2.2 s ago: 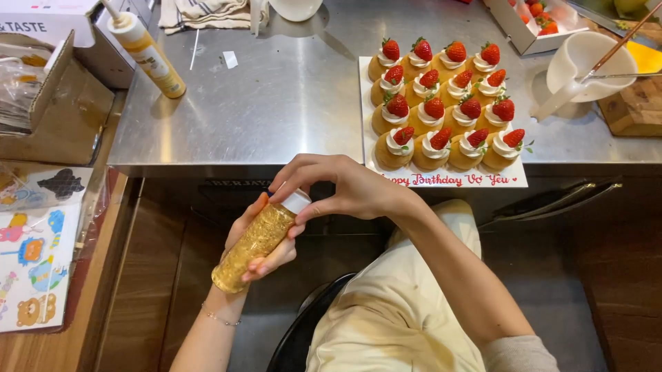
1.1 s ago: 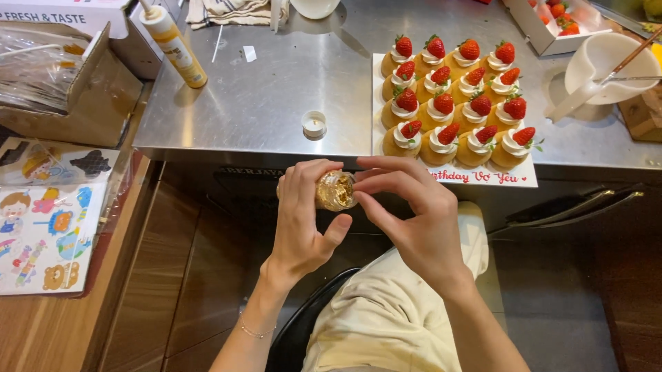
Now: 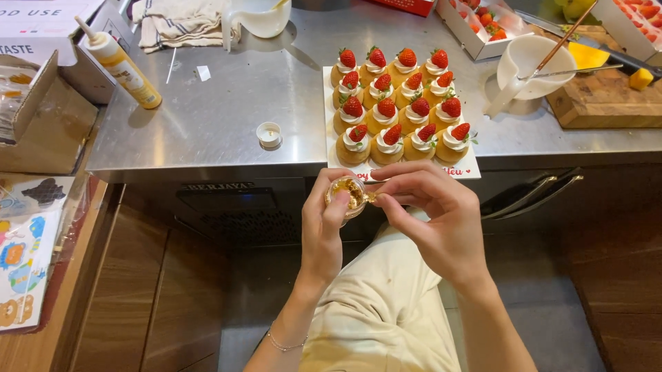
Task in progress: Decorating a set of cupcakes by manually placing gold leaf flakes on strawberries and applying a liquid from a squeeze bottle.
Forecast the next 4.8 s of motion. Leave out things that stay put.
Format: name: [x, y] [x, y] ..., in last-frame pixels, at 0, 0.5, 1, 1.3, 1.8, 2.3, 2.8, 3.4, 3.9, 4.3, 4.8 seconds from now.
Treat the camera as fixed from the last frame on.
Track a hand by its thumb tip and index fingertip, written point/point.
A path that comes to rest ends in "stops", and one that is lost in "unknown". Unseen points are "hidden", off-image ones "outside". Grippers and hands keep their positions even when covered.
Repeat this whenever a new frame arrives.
clear jar of gold leaf flakes: [345, 197] [341, 192] [274, 206] [274, 203] [279, 202] [280, 204] [289, 207] [290, 215] [274, 209] [274, 201] [275, 199]
left hand: [345, 190]/[360, 183] [356, 186]/[359, 179] [272, 202]/[282, 188] [271, 199]/[282, 186] [277, 198]/[287, 187] [278, 197]/[289, 187] [298, 202]/[303, 193] [310, 208]/[296, 197] [284, 206]/[284, 192] [273, 199]/[277, 185] [274, 197]/[278, 184]
right hand: [379, 198]/[379, 193] [374, 191]/[376, 187] [400, 86]/[405, 85] [393, 73]/[398, 70] [391, 78]/[396, 73] [390, 76]/[396, 71] [317, 209]/[310, 203] [324, 215]/[324, 215] [457, 82]/[457, 79] [453, 72]/[457, 72] [455, 70]/[460, 68]

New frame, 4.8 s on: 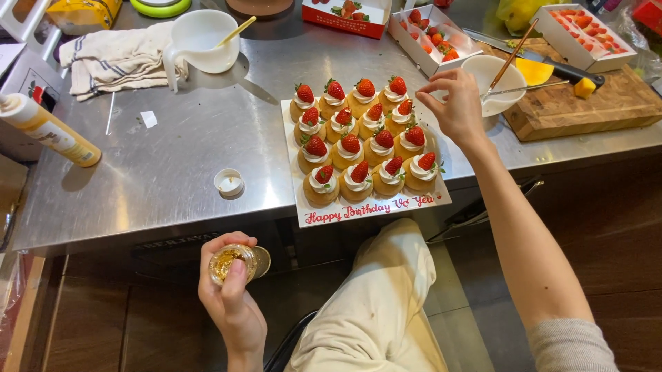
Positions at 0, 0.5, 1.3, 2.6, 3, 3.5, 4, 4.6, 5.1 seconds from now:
clear jar of gold leaf flakes: [241, 263] [257, 266] [251, 307] [221, 292] [224, 287] [224, 287] [267, 295] [256, 312] [286, 301]
left hand: [239, 263]/[244, 243] [265, 262]/[267, 248] outside/[284, 270] [187, 339]/[228, 261] [191, 329]/[230, 257] [189, 328]/[230, 258] [242, 344]/[277, 262] [325, 362]/[287, 274] [311, 306]/[296, 277]
right hand: [414, 93]/[419, 91] [325, 242]/[317, 234] [301, 316]/[296, 311] [343, 163]/[343, 161] [342, 167]/[341, 168] [351, 161]/[348, 162] [319, 271]/[318, 268] [313, 292]/[313, 292] [321, 301]/[319, 301]

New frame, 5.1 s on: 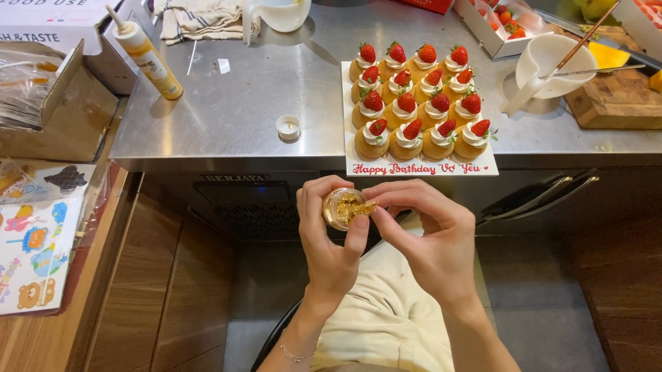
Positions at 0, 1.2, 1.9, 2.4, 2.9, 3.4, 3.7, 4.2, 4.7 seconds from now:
clear jar of gold leaf flakes: [339, 208] [300, 200] [301, 197] [302, 197] [298, 197] [298, 196] [307, 198] [329, 210] [336, 218]
left hand: [363, 212]/[349, 192] [296, 195]/[300, 181] [294, 189]/[301, 179] [295, 189]/[301, 177] [293, 189]/[299, 178] [291, 188]/[298, 178] [310, 190]/[315, 182] [344, 203]/[337, 195] [356, 214]/[344, 199]
right hand: [371, 210]/[369, 209] [456, 118]/[463, 113] [466, 125]/[453, 114] [479, 101]/[472, 93] [401, 120]/[390, 114] [401, 120]/[389, 108] [421, 132]/[417, 129] [361, 221]/[360, 211] [369, 219]/[371, 215]

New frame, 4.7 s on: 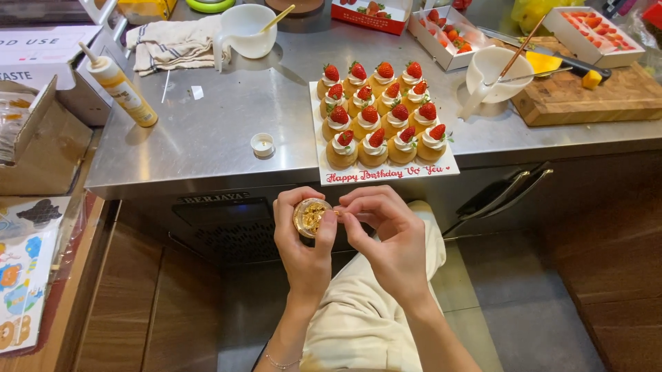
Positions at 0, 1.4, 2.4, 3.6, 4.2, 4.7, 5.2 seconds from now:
clear jar of gold leaf flakes: [311, 217] [286, 205] [290, 204] [312, 226] [267, 212] [258, 204] [262, 202]
left hand: [330, 211]/[318, 199] [287, 193]/[288, 182] [291, 195]/[293, 187] [331, 220]/[321, 207] [259, 211]/[267, 190] [248, 204]/[255, 189] [253, 204]/[261, 189]
right hand: [342, 214]/[344, 210] [430, 123]/[424, 118] [445, 116]/[439, 102] [347, 226]/[348, 223] [391, 107]/[396, 106] [353, 109]/[358, 107] [351, 115]/[357, 116]

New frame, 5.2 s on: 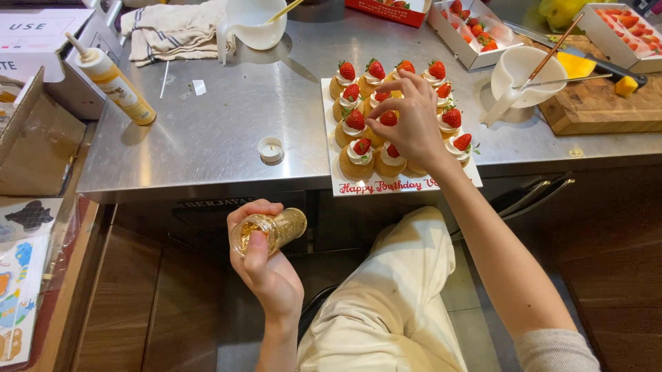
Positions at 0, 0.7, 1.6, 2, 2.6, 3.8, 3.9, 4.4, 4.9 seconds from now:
clear jar of gold leaf flakes: [269, 229] [272, 231] [272, 231] [277, 231] [271, 231] [282, 230] stops
left hand: [259, 234]/[267, 213] [264, 234]/[271, 212] [262, 233]/[270, 212] [266, 232]/[274, 212] [258, 233]/[269, 212] [270, 229]/[280, 211] [268, 228]/[278, 209] [270, 229]/[278, 210] [274, 231]/[282, 213]
right hand: [365, 121]/[372, 122] [368, 118]/[375, 115] [395, 102]/[403, 102] [407, 115]/[414, 114] [366, 118]/[371, 119] [434, 118]/[440, 115] [432, 120]/[437, 117] [437, 113]/[444, 113] [436, 123]/[440, 121]

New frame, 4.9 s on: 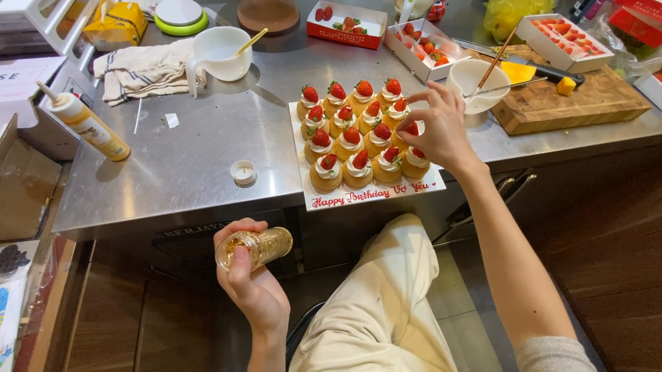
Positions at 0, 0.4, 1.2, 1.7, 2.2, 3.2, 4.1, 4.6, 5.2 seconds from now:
clear jar of gold leaf flakes: [254, 248] [252, 247] [282, 264] [301, 275] [292, 265] [242, 249] stops
left hand: [243, 249]/[252, 231] [240, 249]/[247, 229] [295, 260]/[292, 239] [329, 271]/[309, 252] [304, 260]/[302, 241] [234, 251]/[240, 230] [236, 253]/[244, 232] stops
right hand: [397, 134]/[400, 133] [390, 134]/[393, 131] [312, 261]/[309, 247] [334, 276]/[335, 270] [346, 240]/[347, 237] [356, 164]/[360, 159] [355, 170]/[362, 171] stops

